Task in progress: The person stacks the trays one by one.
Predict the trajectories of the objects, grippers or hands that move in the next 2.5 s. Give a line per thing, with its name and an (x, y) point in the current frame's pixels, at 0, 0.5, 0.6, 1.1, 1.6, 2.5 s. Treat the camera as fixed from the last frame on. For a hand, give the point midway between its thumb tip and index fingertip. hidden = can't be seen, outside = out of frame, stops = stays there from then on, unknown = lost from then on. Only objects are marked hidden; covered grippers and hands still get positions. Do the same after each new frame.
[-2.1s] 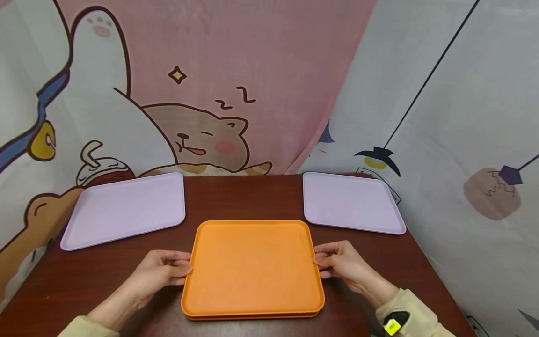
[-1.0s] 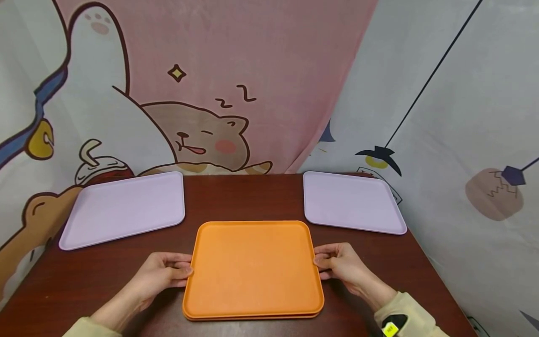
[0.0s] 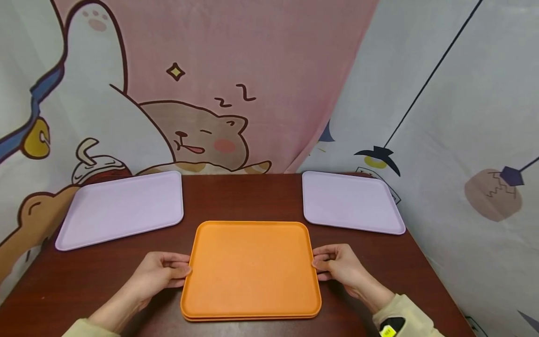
left hand: (196, 267) (196, 269) (196, 269) (192, 268) (182, 259) (124, 238)
right hand: (317, 260) (318, 261) (317, 261) (318, 261) (323, 244) (297, 213)

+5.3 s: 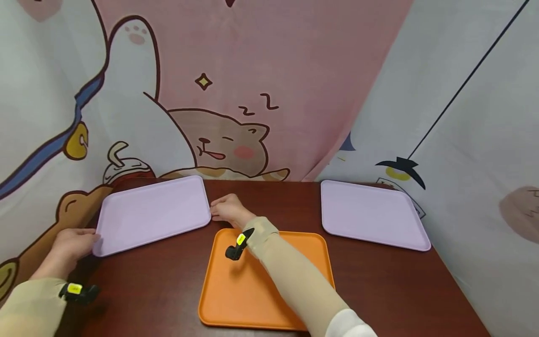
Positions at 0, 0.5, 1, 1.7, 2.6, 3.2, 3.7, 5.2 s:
lilac tray: (154, 214) (157, 215) (161, 215) (164, 214) (180, 209) (196, 206) (209, 205) (249, 210)
right hand: (214, 209) (217, 209) (223, 207) (227, 209) (245, 207) (261, 208) (274, 210) (316, 226)

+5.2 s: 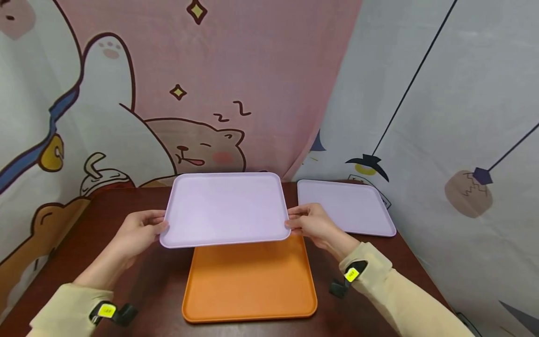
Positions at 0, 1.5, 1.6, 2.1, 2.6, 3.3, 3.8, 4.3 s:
lilac tray: (226, 208) (241, 219) (242, 219) (245, 224) (247, 228) (247, 234) (248, 238) (249, 241)
left hand: (172, 220) (187, 229) (187, 229) (191, 234) (192, 239) (193, 245) (193, 249) (193, 252)
right hand: (290, 219) (307, 231) (308, 232) (312, 239) (313, 243) (314, 249) (315, 253) (316, 257)

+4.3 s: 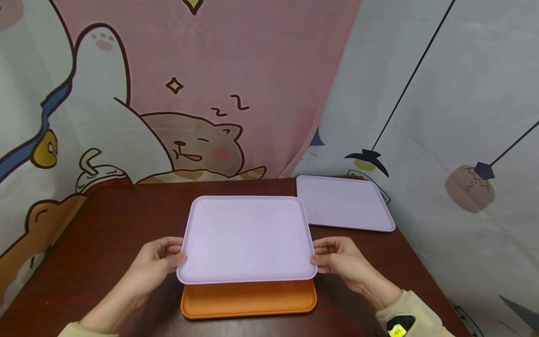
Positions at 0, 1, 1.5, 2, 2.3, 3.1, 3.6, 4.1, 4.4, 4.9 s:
lilac tray: (248, 238) (248, 243) (249, 246) (249, 251) (249, 252) (248, 258) (248, 261) (248, 265) stops
left hand: (191, 249) (191, 254) (193, 258) (193, 262) (193, 264) (193, 271) (193, 274) (192, 278) stops
right hand: (315, 253) (317, 259) (318, 262) (317, 266) (317, 268) (316, 274) (316, 277) (316, 281) stops

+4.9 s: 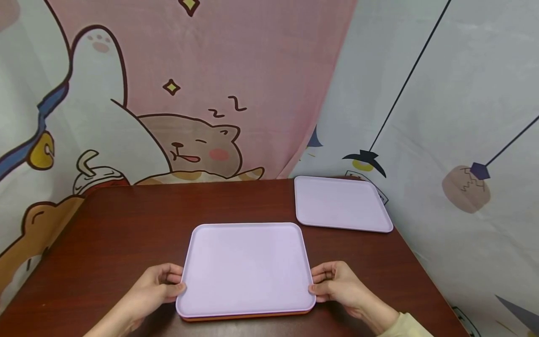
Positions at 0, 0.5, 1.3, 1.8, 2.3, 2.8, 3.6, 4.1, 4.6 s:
left hand: (192, 281) (191, 283) (191, 283) (190, 282) (189, 275) (200, 264) (230, 243) (248, 237) (271, 233)
right hand: (314, 284) (314, 286) (315, 286) (316, 282) (325, 272) (339, 259) (360, 244) (370, 233) (377, 228)

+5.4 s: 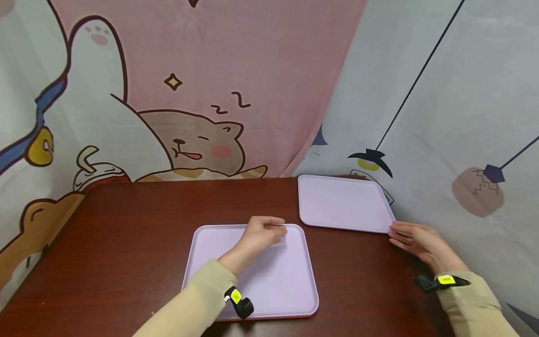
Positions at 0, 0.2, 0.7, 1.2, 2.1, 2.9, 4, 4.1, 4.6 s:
left hand: (292, 228) (296, 227) (305, 221) (308, 214) (302, 210) (299, 208) (302, 202) stops

